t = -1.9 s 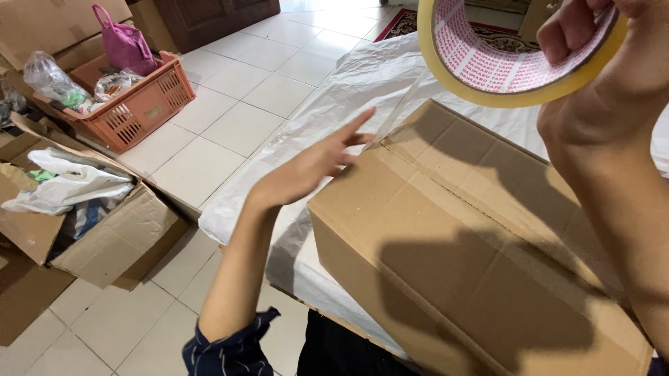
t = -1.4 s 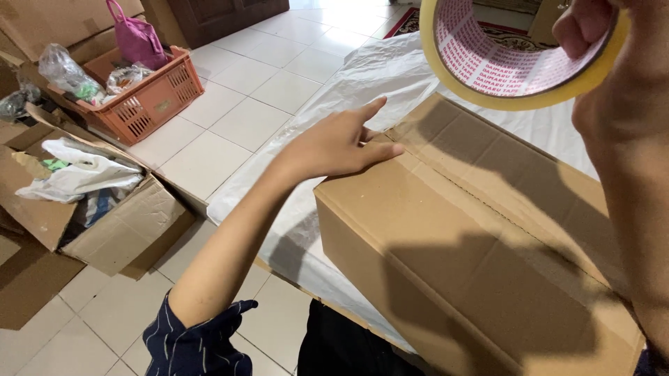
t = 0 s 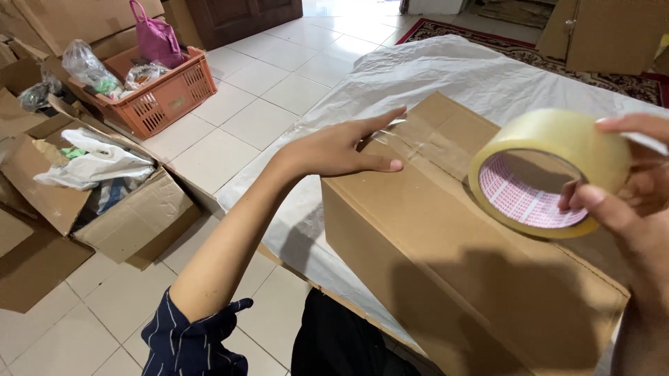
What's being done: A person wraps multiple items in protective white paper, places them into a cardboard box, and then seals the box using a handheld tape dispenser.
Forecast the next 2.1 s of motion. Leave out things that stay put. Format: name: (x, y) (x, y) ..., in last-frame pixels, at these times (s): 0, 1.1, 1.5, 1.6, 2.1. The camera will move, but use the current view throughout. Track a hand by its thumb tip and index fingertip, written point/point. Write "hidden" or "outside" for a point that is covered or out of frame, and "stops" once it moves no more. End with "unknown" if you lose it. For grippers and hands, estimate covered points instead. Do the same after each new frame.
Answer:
taped brown cardboard box: (465, 235) (465, 235) (465, 235) (465, 235) (467, 203)
roll of clear packing tape: (548, 173) (534, 176) (534, 172) (534, 175) (534, 137)
left hand: (399, 166)/(403, 108) (469, 240)/(453, 141) (472, 285)/(442, 199) (446, 265)/(438, 216) (466, 102)/(469, 89)
right hand: (575, 190)/(605, 125) (540, 210)/(581, 136) (539, 216)/(579, 128) (537, 217)/(575, 127) (528, 183)/(579, 96)

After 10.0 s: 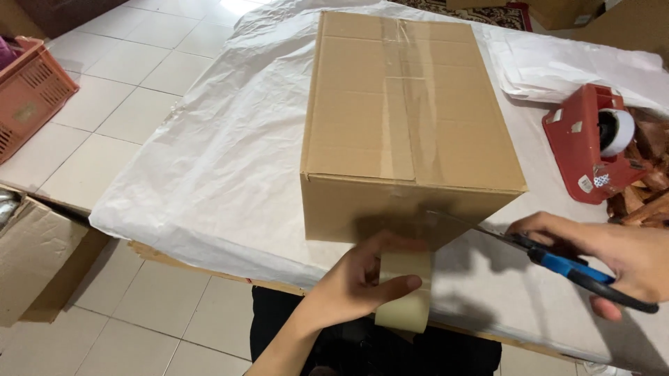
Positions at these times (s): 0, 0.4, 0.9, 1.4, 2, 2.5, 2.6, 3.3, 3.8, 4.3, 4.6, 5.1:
roll of clear packing tape: (403, 290) (404, 295) (407, 295) (406, 295) (403, 291) (365, 338) (357, 342) (354, 340) (341, 339) (342, 340) (342, 349) (359, 344)
blue and black scissors: (549, 259) (533, 232) (532, 225) (525, 231) (516, 236) (567, 291) (555, 273) (543, 270) stops
left hand: (417, 281)/(423, 252) (418, 290)/(424, 257) (423, 291)/(429, 259) (419, 290)/(426, 259) (415, 288)/(423, 255) (373, 353)/(384, 331) (372, 362)/(380, 335) (367, 352)/(374, 331) (357, 348)/(367, 330) (354, 355)/(366, 332) (353, 354)/(360, 335) (373, 363)/(376, 333)
right hand: (578, 295)/(510, 247) (560, 277)/(500, 229) (557, 258)/(504, 231) (549, 250)/(495, 229) (547, 251)/(493, 219) (567, 304)/(552, 269) (560, 296)/(570, 270) (420, 198)/(423, 181) (421, 207)/(422, 198) (386, 240)/(407, 200) (399, 296)/(384, 272) (389, 332)/(387, 295)

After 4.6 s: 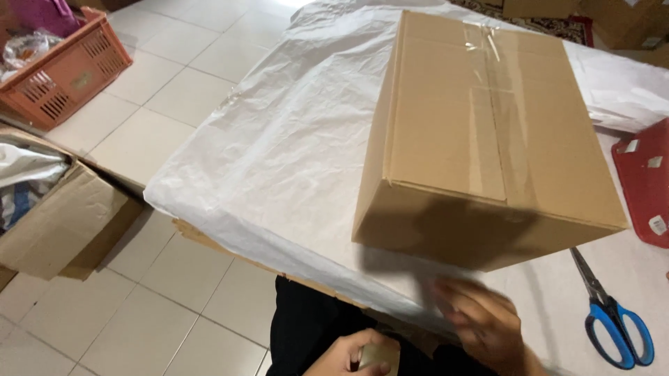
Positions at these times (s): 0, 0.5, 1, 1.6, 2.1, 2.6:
roll of clear packing tape: (378, 357) (397, 355) (403, 358) (407, 357) (411, 365) (453, 356)
left hand: (391, 365)/(398, 346) outside/(414, 346) (412, 373)/(423, 350) outside/(425, 337) (406, 372)/(406, 341) (417, 368)/(407, 347)
right hand: (452, 315)/(437, 287) (430, 348)/(431, 310) (431, 337)/(413, 333) (426, 345)/(435, 340) (425, 365)/(445, 361) outside

